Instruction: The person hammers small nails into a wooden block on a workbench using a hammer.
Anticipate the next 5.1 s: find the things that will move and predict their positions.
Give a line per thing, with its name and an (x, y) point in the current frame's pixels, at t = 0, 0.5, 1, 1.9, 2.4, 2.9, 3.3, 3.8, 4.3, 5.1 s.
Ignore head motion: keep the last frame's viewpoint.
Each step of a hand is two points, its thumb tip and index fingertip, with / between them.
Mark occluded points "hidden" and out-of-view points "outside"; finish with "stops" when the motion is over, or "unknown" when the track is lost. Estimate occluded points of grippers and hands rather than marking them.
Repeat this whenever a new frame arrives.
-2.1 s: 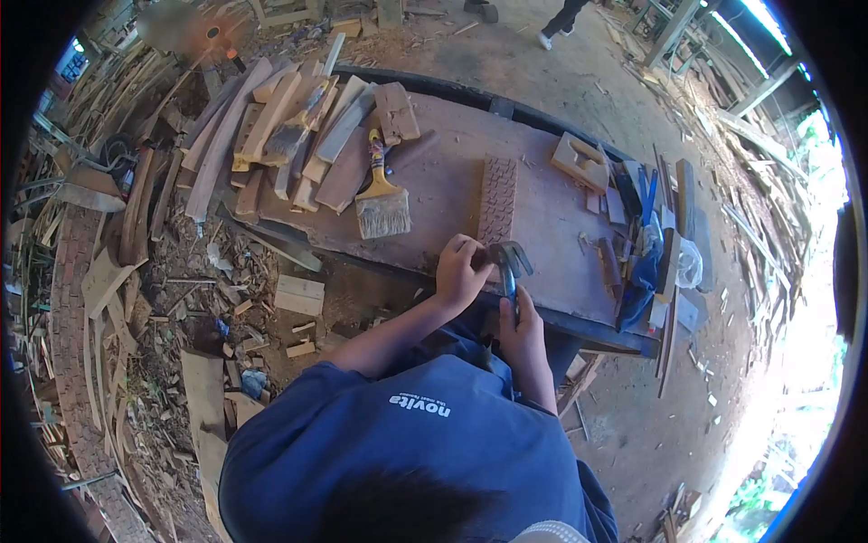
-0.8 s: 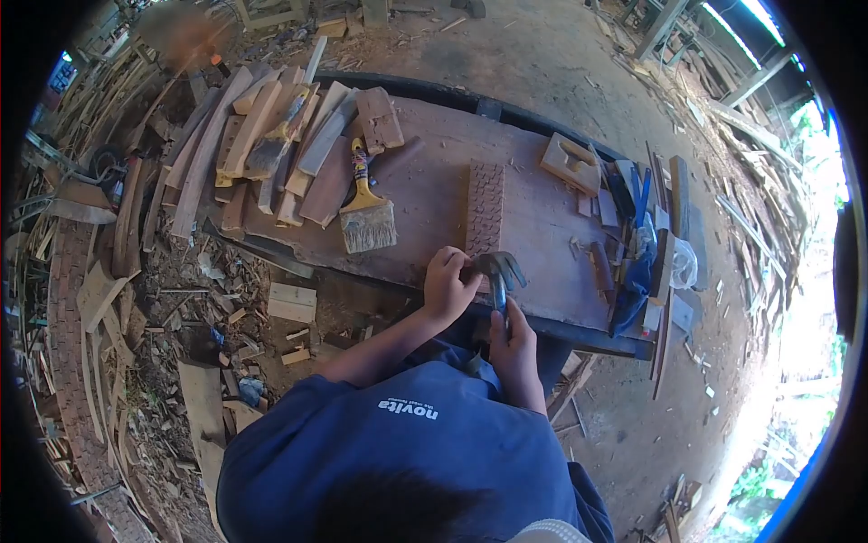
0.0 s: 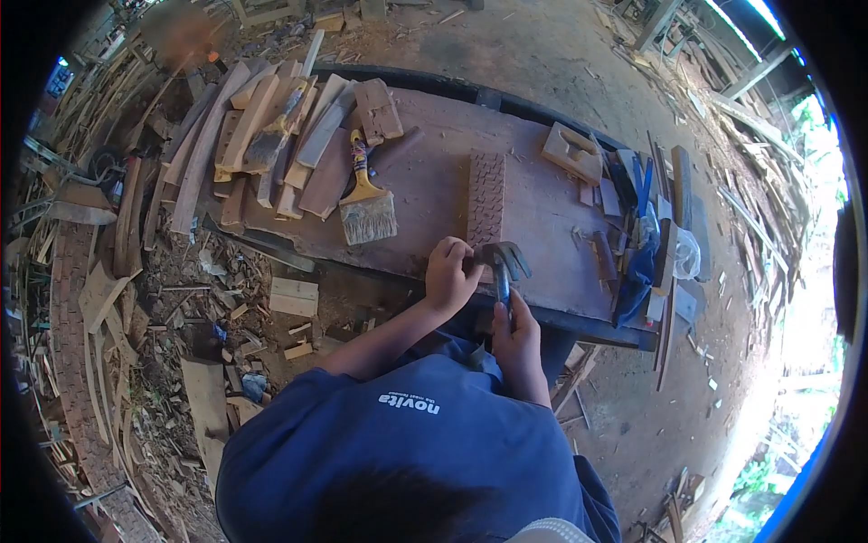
claw hammer: (502, 280) (496, 278) (497, 280) (508, 276) (500, 279) (505, 278) (501, 279) (565, 288) stops
wooden block with carved recess: (572, 153) (572, 153) (572, 153) (572, 153) (572, 153) (572, 153) (572, 153) (572, 153) (583, 159) (566, 186)
left hand: (478, 263)/(468, 256) (475, 263)/(468, 256) (475, 262)/(467, 255) (477, 259)/(470, 257) (480, 259)/(471, 257) (481, 258)/(472, 258) (481, 257)/(472, 257) (501, 237)/(493, 231) (579, 148)/(582, 143) (561, 178)/(559, 168)
right hand: (496, 307)/(504, 291) (494, 304)/(503, 285) (494, 306)/(503, 290) (509, 303)/(517, 283) (504, 303)/(514, 280) (502, 301)/(514, 282) (503, 302)/(517, 281) (560, 304)/(558, 291) (550, 307)/(559, 294) (550, 307)/(555, 293)

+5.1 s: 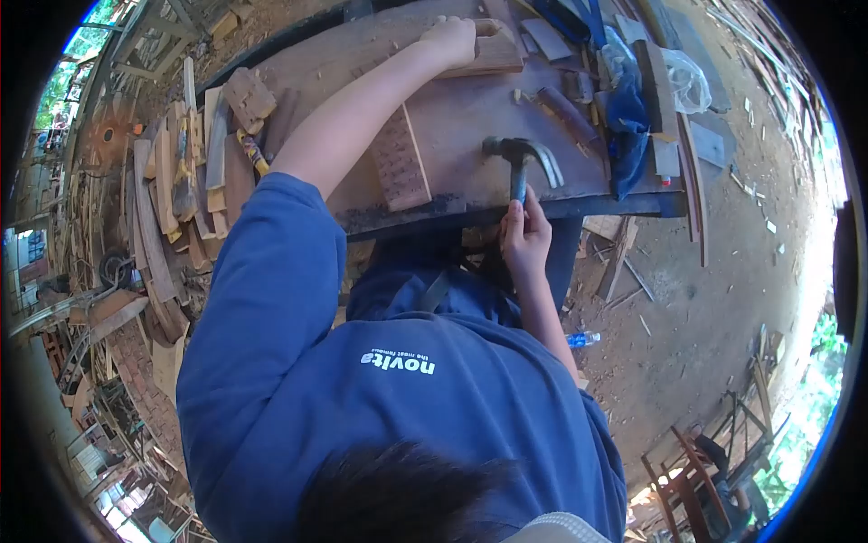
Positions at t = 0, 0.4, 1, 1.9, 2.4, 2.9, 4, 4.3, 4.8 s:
wooden block with carved recess: (480, 49) (474, 62) stops
small nail: hidden hidden hidden (304, 502) (450, 161) (422, 187) (474, 209) (469, 217) (407, 212)
left hand: (468, 44)/(464, 34) (458, 37)/(458, 34) (195, 511)/(190, 532) (283, 502)/(301, 514) (436, 166)/(435, 162) (414, 194)/(408, 192) (464, 212)/(460, 209) (460, 225)/(456, 217) (403, 223)/(397, 218)
right hand: (512, 203)/(517, 183) (512, 203)/(515, 183) (511, 202)/(512, 182) (512, 203)/(515, 182) (512, 204)/(519, 183) (511, 203)/(517, 181) (496, 203)/(506, 195) (490, 207)/(503, 199) (492, 212)/(503, 199)

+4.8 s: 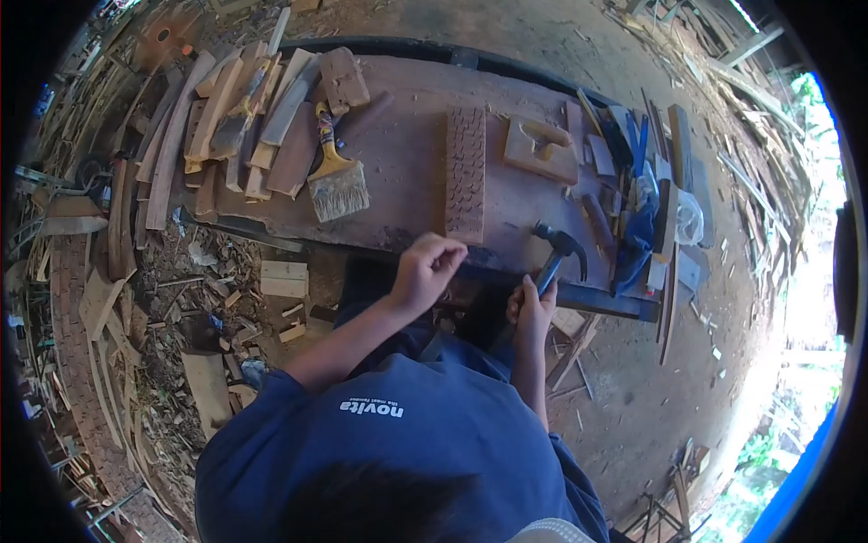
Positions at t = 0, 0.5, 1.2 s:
small nail: (472, 251) (466, 225) (457, 225)
left hand: (465, 259)/(461, 253) (458, 229)/(457, 222) (453, 227)/(452, 223)

